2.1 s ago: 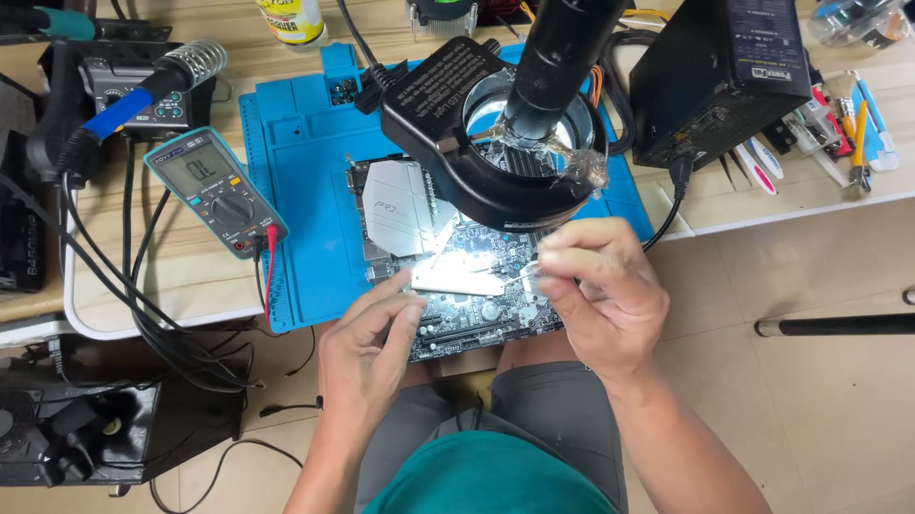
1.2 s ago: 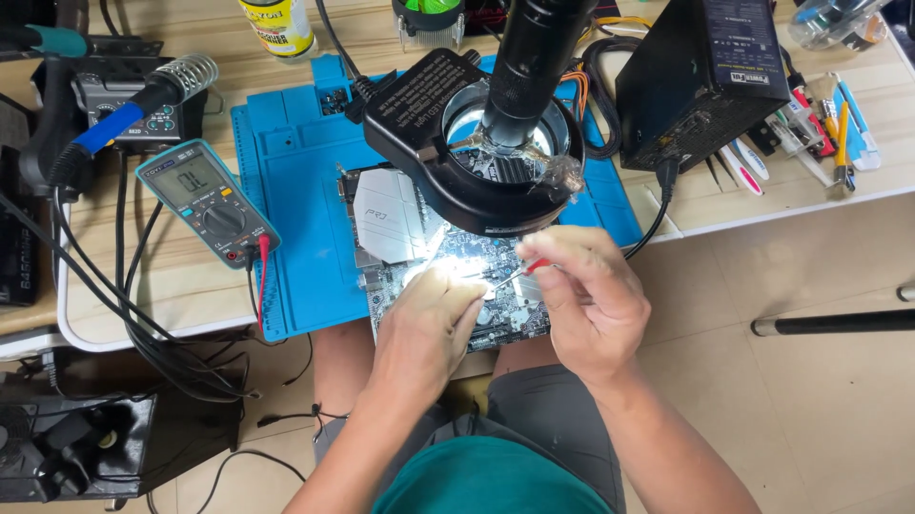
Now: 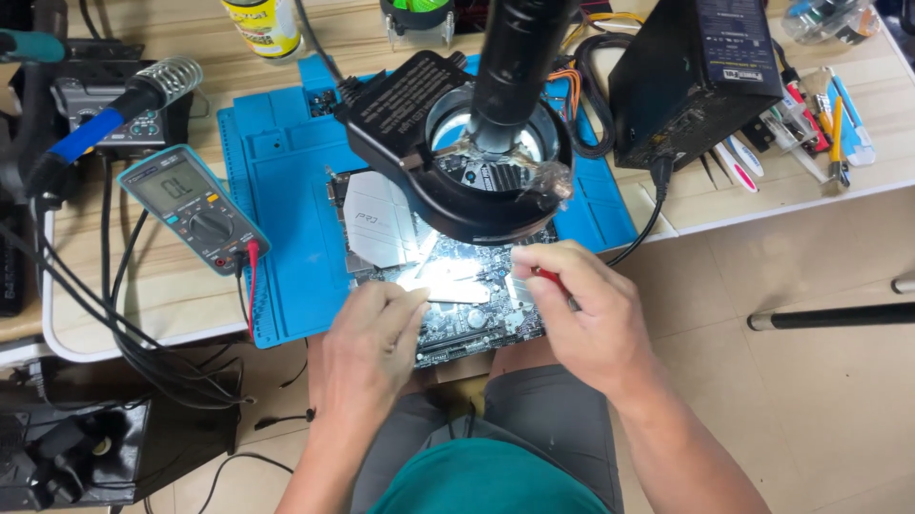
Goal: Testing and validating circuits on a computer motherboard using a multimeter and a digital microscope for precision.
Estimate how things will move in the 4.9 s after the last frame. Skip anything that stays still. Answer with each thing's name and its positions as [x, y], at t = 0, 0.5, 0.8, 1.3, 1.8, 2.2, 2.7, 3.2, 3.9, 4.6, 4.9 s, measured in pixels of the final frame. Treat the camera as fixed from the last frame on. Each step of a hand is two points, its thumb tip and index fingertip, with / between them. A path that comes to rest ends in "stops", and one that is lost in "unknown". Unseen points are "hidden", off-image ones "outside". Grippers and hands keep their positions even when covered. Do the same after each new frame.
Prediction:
red-handled screwdriver: [543, 276] [581, 292] [565, 341] [575, 349] [604, 306] [551, 282] [546, 274] [533, 273] [528, 271] [535, 268] [549, 274]
left hand: [419, 306]/[424, 297] [415, 292]/[419, 281] [322, 173]/[334, 171] [293, 136]/[316, 129] [305, 132]/[321, 138] [475, 291]/[476, 282] [476, 297]/[465, 291] [472, 292]/[462, 290] [470, 293]/[453, 303] stops
right hand: [536, 276]/[519, 253] [582, 295]/[586, 272] [562, 348]/[569, 326] [574, 357]/[576, 338] [631, 318]/[654, 296] [559, 286]/[564, 269] [548, 277]/[555, 256] [543, 277]/[531, 250] [537, 273]/[529, 254] [538, 272]/[533, 250] [563, 277]/[568, 256]

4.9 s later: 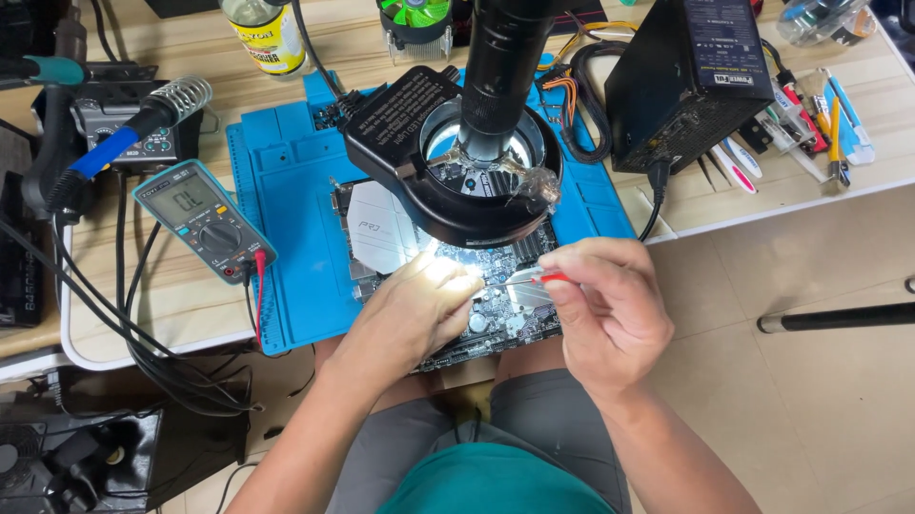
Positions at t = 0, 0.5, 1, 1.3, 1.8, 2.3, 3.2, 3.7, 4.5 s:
red-handled screwdriver: [543, 278] [605, 291] [538, 285] [530, 275] [540, 337] [537, 344] [560, 376] [558, 374] [553, 371]
narrow silver M.2 heatsink: [461, 288] [453, 282] [468, 304] [460, 293] [466, 285] [477, 297] [335, 139] [340, 147] [300, 97]
left hand: [472, 295]/[458, 312] [461, 286]/[472, 281] [478, 287]/[493, 294] [467, 290]/[480, 299] [490, 263]/[467, 284] [492, 276]/[501, 277] [341, 150]/[343, 134] [338, 165]/[355, 133] [300, 118]/[315, 82]
right hand: [557, 281]/[562, 260] [660, 296]/[666, 287] [502, 273]/[499, 274] [492, 271]/[490, 269] [504, 271]/[500, 265] [518, 265]/[515, 273] [527, 304]/[527, 296] [529, 304]/[528, 295] [524, 300]/[521, 292]

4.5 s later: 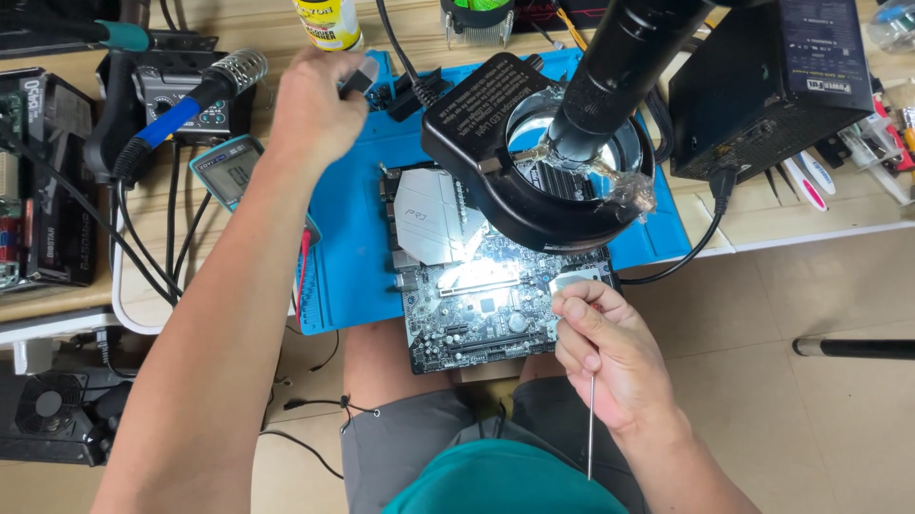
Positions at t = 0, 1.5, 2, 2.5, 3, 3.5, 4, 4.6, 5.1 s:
red-handled screwdriver: [592, 383] [571, 389] [689, 401] [675, 373] [632, 350] [626, 315] [629, 277] [603, 278] [598, 277]
narrow silver M.2 heatsink: [357, 80] [361, 114] stops
left hand: [351, 100]/[368, 64] [519, 402]/[528, 395] [527, 387]/[537, 393] [536, 378]/[546, 381] [517, 367]/[529, 368] [515, 362]/[522, 356] [492, 344]/[489, 305] [491, 346]/[493, 313] [492, 346]/[496, 314]
right hand: [566, 306]/[564, 298] [522, 395]/[518, 360] [792, 379]/[722, 423] [779, 350]/[749, 347] [692, 360]/[680, 337] [644, 312]/[694, 262] [651, 275]/[706, 237] [601, 284]/[648, 246] [595, 284]/[639, 244]

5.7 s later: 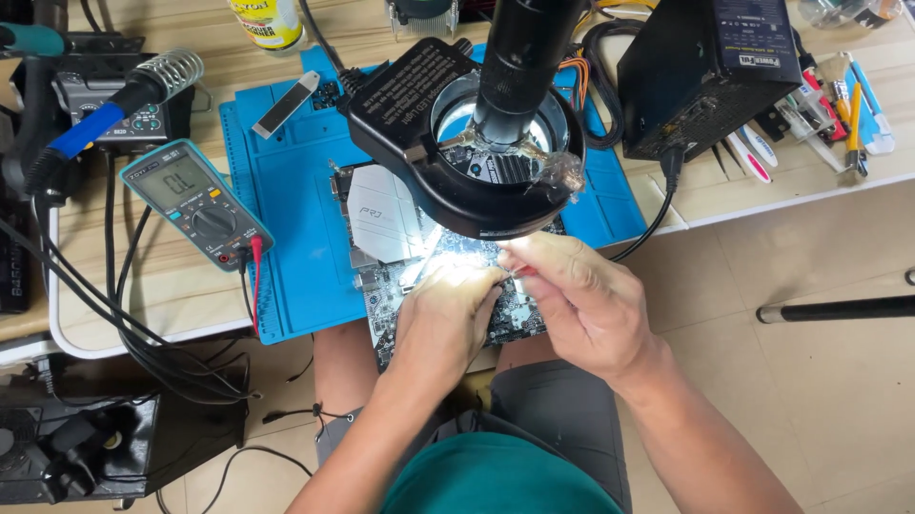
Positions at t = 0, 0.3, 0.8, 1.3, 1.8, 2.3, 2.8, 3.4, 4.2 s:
red-handled screwdriver: [520, 270] [519, 274] [525, 266] [530, 271] [527, 274] [523, 272] [523, 275] [529, 267] [565, 280]
left hand: [495, 281]/[509, 274] [487, 288]/[505, 280] [378, 236]/[384, 222] [304, 124]/[294, 125] [305, 118]/[301, 116] [303, 116]/[306, 115] [294, 118]/[293, 88] [305, 139]/[305, 102] [321, 112]/[299, 101]
right hand: [524, 276]/[508, 243] [516, 273]/[512, 246] [523, 263]/[514, 235] [541, 270]/[516, 241] [516, 273]/[509, 246] [522, 277]/[519, 249] [529, 278]/[511, 247] [524, 273]/[523, 244] [571, 284]/[583, 252]

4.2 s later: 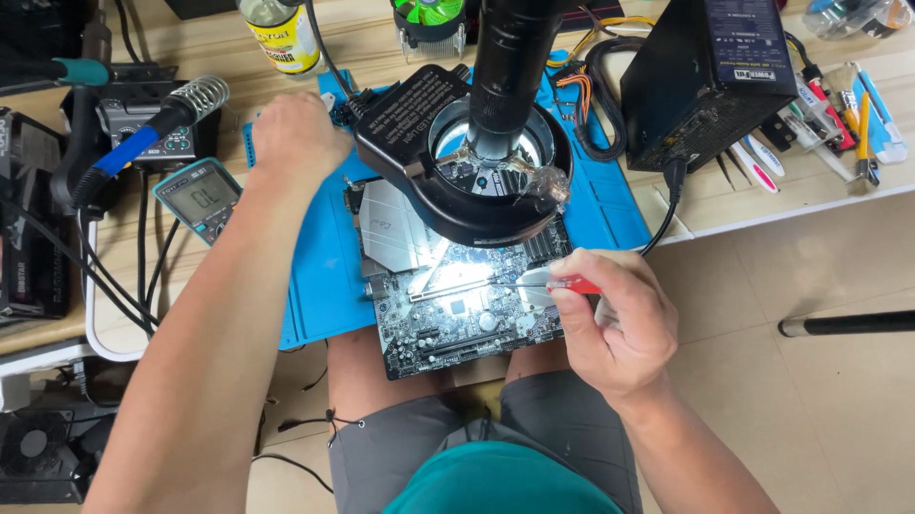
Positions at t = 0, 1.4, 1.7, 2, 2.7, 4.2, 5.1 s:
red-handled screwdriver: [558, 284] [544, 323] [528, 330] [536, 326] [533, 317] [488, 284] [423, 278]
left hand: [335, 130]/[314, 120] [417, 300]/[423, 291] [430, 308]/[438, 304] [419, 303]/[436, 310] [412, 299]/[424, 313] [419, 323]/[421, 312] [410, 315]/[419, 303]
right hand: [563, 288]/[574, 257] [574, 333]/[606, 311] [561, 346]/[587, 323] [565, 339]/[596, 315] [561, 329]/[588, 299] [496, 293]/[511, 245] [422, 285]/[405, 239]

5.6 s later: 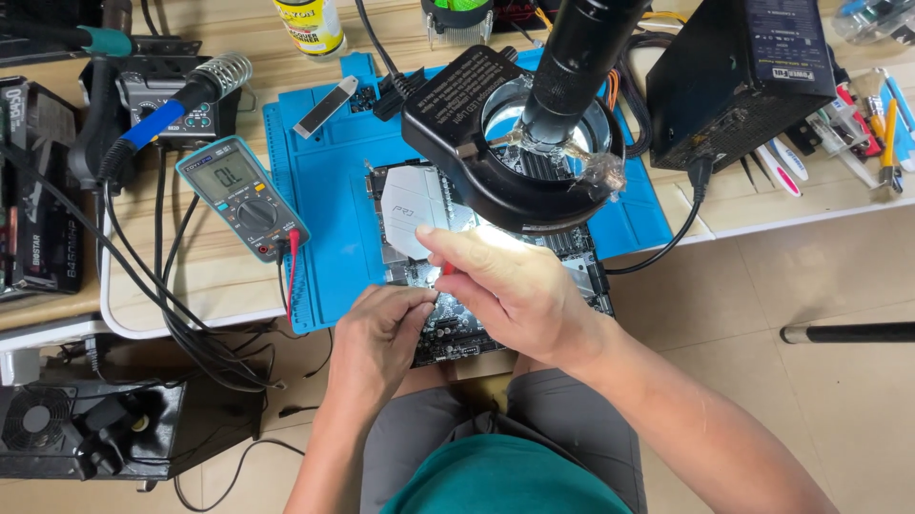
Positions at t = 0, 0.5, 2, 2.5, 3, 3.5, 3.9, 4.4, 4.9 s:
red-handled screwdriver: [446, 270] [456, 270] [464, 259] [445, 264] [442, 265] [436, 272] [422, 295] stops
left hand: [426, 305]/[436, 295] [421, 309]/[429, 287] [430, 312]/[427, 281] [404, 321]/[430, 289] [405, 322]/[433, 295] [407, 323]/[433, 294] [429, 308]/[440, 293] stops
right hand: [439, 279]/[423, 239] [446, 276]/[437, 234] [461, 267]/[451, 216] [447, 266]/[428, 218] [440, 269]/[421, 222] [437, 274]/[416, 238] [425, 296]/[407, 284] [419, 295]/[396, 266] [415, 288]/[379, 263]

